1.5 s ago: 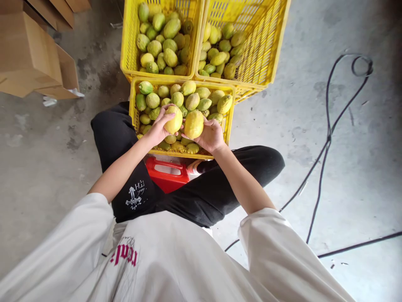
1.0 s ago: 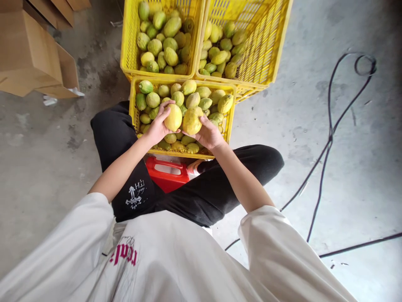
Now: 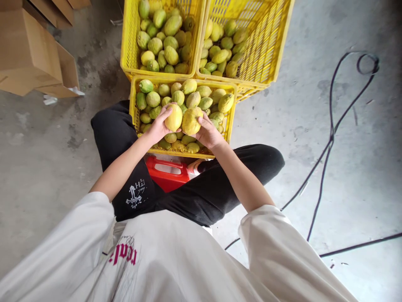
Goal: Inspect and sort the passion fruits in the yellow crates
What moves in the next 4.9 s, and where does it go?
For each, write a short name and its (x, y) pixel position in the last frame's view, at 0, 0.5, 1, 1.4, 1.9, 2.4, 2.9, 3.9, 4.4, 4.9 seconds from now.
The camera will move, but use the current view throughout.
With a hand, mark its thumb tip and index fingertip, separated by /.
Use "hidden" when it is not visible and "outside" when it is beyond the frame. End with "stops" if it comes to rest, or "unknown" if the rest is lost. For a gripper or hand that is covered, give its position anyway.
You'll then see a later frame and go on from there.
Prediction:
left hand: (171, 107)/(176, 102) (180, 114)/(178, 111) (175, 114)/(180, 107) (176, 108)/(178, 104) (179, 114)/(180, 109) (182, 115)/(177, 108) (175, 116)/(178, 113) (186, 117)/(183, 112) (174, 112)/(182, 108) (177, 111)/(171, 112)
right hand: (193, 110)/(192, 115) (194, 115)/(193, 113) (202, 113)/(196, 112) (196, 115)/(194, 114) (200, 110)/(192, 113) (196, 116)/(194, 112) (197, 120)/(195, 115) (200, 118)/(197, 115) (198, 112)/(190, 117) (188, 119)/(189, 117)

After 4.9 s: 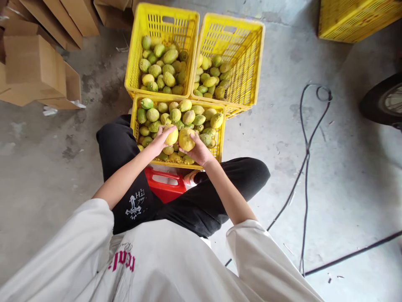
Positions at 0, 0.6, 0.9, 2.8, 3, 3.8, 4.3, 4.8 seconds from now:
smooth yellow passion fruit: (171, 135) (162, 134) (163, 136) hidden hidden hidden hidden hidden
spotted yellow passion fruit: (187, 139) (173, 78) hidden hidden hidden hidden hidden hidden
left hand: (175, 126)/(170, 127) (159, 123)/(161, 125) (165, 128)/(163, 129) unknown
right hand: (186, 134)/(186, 131) (181, 91)/(178, 92) (173, 157)/(173, 160) (174, 160)/(175, 161) unknown

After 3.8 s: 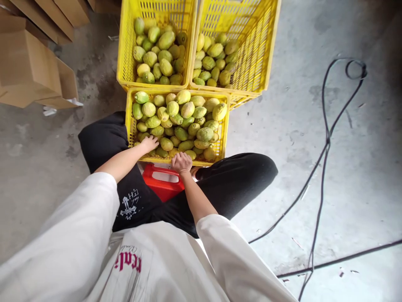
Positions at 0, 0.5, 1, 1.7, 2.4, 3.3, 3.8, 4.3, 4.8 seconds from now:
pale green passion fruit: hidden hidden hidden (161, 146) hidden (150, 154) (152, 141) (160, 146) (160, 146)
large wrinkled green passion fruit: hidden hidden hidden hidden hidden (193, 155) (190, 147) (189, 149) (193, 148)
left hand: (151, 147)/(158, 147) (160, 155)/(166, 145) (150, 155)/(152, 147) (160, 153)/(162, 143) (160, 154)/(161, 141) (160, 147)/(152, 140) (147, 135)/(153, 132) (159, 131)/(164, 139) (165, 142)/(166, 136)
right hand: (175, 156)/(174, 160) (176, 157)/(175, 160) (177, 157)/(177, 160) (176, 156)/(175, 160) (178, 138)/(182, 129) (189, 153)/(188, 143) (191, 140)/(187, 140) (195, 143)/(187, 141) (192, 141)/(190, 142)

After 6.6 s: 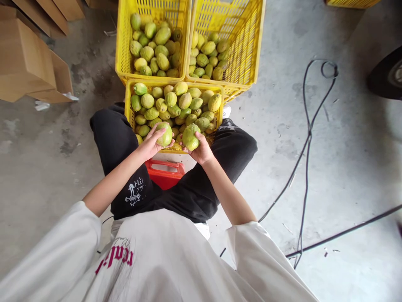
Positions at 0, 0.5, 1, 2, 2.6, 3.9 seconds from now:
left hand: (169, 126)/(167, 124) (166, 126)/(162, 126) (168, 130)/(163, 124) (170, 132)/(164, 128) (159, 125)/(161, 119) (161, 120)/(169, 130)

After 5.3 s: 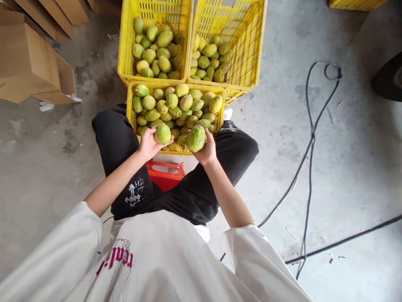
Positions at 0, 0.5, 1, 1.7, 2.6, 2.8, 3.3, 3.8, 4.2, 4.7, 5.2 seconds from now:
left hand: (158, 124)/(163, 121) (166, 127)/(161, 128) (159, 124)/(165, 125) (164, 128)/(165, 127) (165, 128)/(165, 129) (163, 130)/(165, 129) (169, 130)/(165, 124) (160, 134)/(168, 122) (162, 140)/(171, 123) (164, 141)/(169, 126) (162, 132)/(167, 121)
right hand: (202, 126)/(195, 128) (195, 131)/(192, 130) (200, 126)/(194, 129) (193, 138)/(189, 128) (196, 132)/(191, 127) (199, 127)/(191, 128) (194, 134)/(190, 129) (194, 141)/(191, 130) (195, 145)/(192, 127) (190, 144)/(193, 124) (198, 137)/(194, 126)

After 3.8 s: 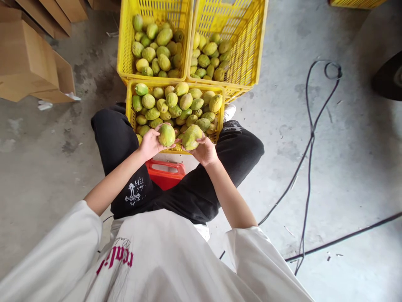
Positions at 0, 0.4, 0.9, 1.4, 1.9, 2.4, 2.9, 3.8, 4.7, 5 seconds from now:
left hand: (160, 133)/(168, 121) (162, 139)/(170, 122) (164, 140)/(169, 125) (162, 131)/(167, 120) (163, 130)/(167, 126) (164, 130)/(168, 129) (166, 126)/(163, 126) (169, 130)/(166, 127) (168, 137)/(167, 124) (171, 135)/(166, 125)
right hand: (194, 140)/(191, 128) (195, 144)/(191, 126) (190, 142)/(193, 123) (198, 136)/(194, 125) (203, 127)/(195, 128) (203, 124)/(191, 129) (199, 130)/(193, 128) (197, 130)/(193, 126) (197, 126)/(190, 128) (195, 126)/(191, 129)

